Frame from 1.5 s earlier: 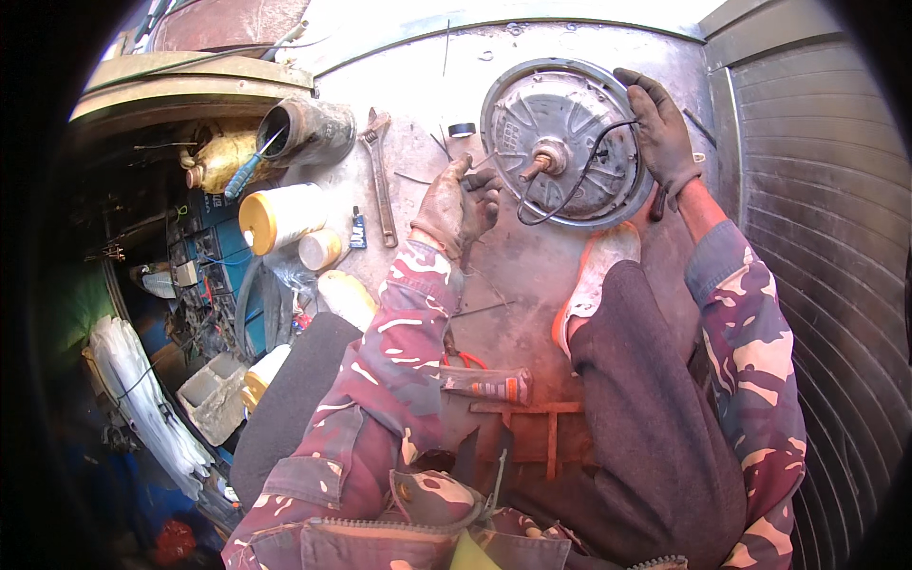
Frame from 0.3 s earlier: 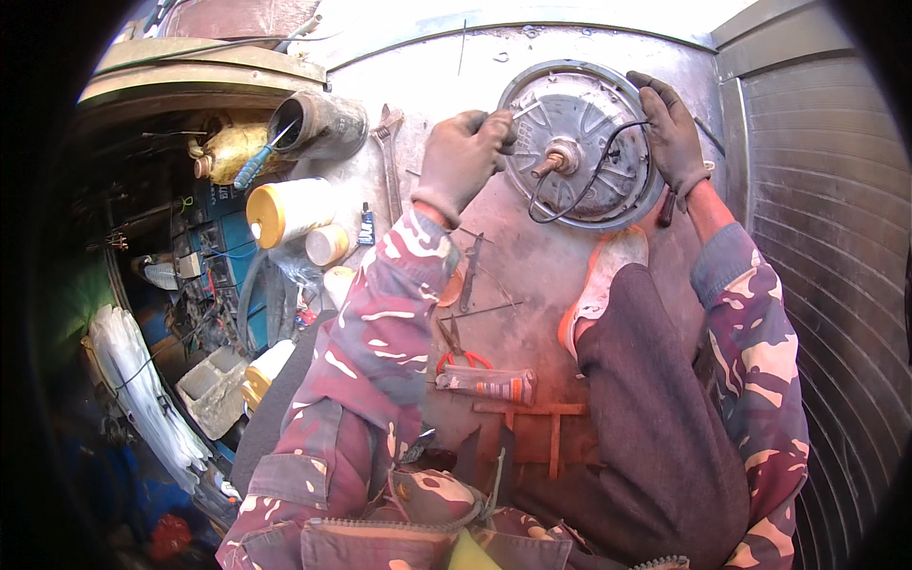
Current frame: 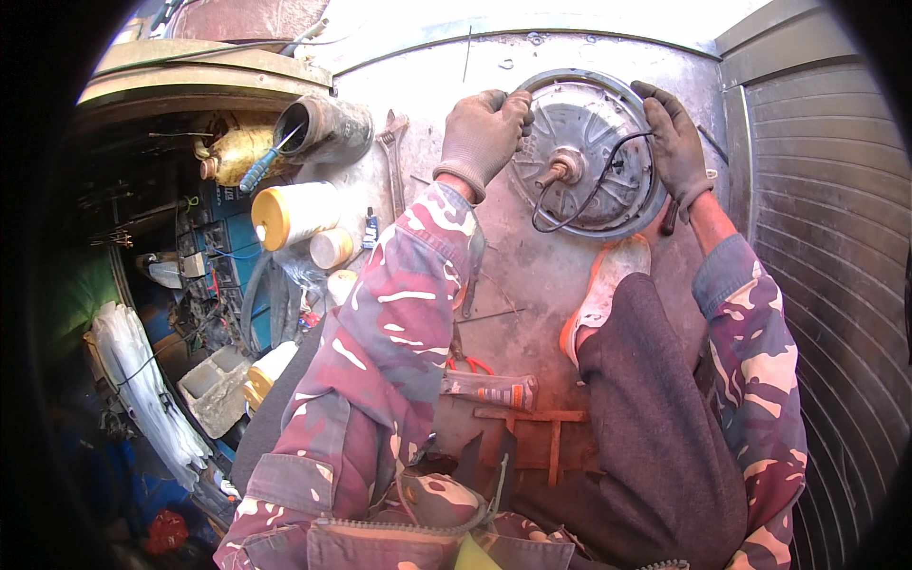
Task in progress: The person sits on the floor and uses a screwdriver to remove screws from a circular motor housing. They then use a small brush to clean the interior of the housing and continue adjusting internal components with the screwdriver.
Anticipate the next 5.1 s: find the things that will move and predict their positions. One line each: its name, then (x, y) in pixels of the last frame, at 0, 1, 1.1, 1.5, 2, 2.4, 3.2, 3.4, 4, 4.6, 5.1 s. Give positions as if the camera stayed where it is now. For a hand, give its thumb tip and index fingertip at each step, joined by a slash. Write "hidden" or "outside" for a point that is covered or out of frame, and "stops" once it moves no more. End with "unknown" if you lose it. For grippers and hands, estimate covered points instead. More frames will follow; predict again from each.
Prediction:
left hand: (524, 100)/(521, 110) (526, 90)/(520, 105) (526, 89)/(514, 100) (525, 83)/(517, 96) (527, 102)/(531, 90) (529, 105)/(550, 89) (537, 106)/(524, 104) (534, 111)/(516, 89) (543, 94)/(536, 82) (541, 110)/(514, 97) (540, 90)/(527, 107)

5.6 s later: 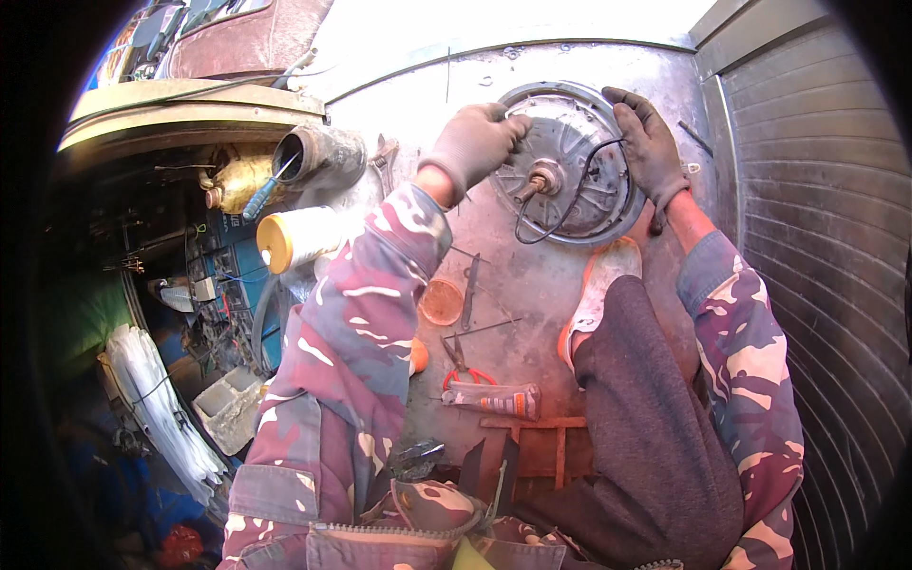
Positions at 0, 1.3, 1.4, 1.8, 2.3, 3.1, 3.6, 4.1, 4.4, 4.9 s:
left hand: (532, 112)/(520, 134) (511, 121)/(494, 113) (509, 113)/(491, 131) (524, 110)/(499, 102) (529, 115)/(520, 133) (528, 110)/(499, 103) (500, 87)/(551, 109) (501, 127)/(488, 123) (498, 104)/(502, 157) (498, 97)/(529, 124)

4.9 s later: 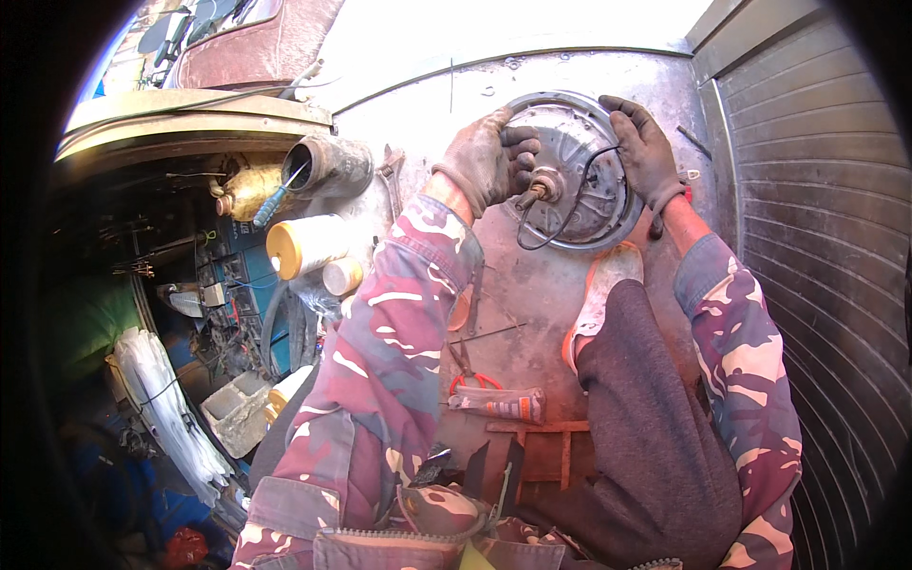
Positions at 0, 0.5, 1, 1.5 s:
small thin metal screwdriver: (519, 113) (519, 115) (444, 211) (344, 372)
left hand: (499, 107)/(530, 134) (523, 110)/(515, 148) (490, 96)/(503, 133) (321, 403)/(355, 399)
right hand: (613, 114)/(604, 103) (616, 115)/(606, 102) (618, 110)/(605, 99) (596, 107)/(601, 90)

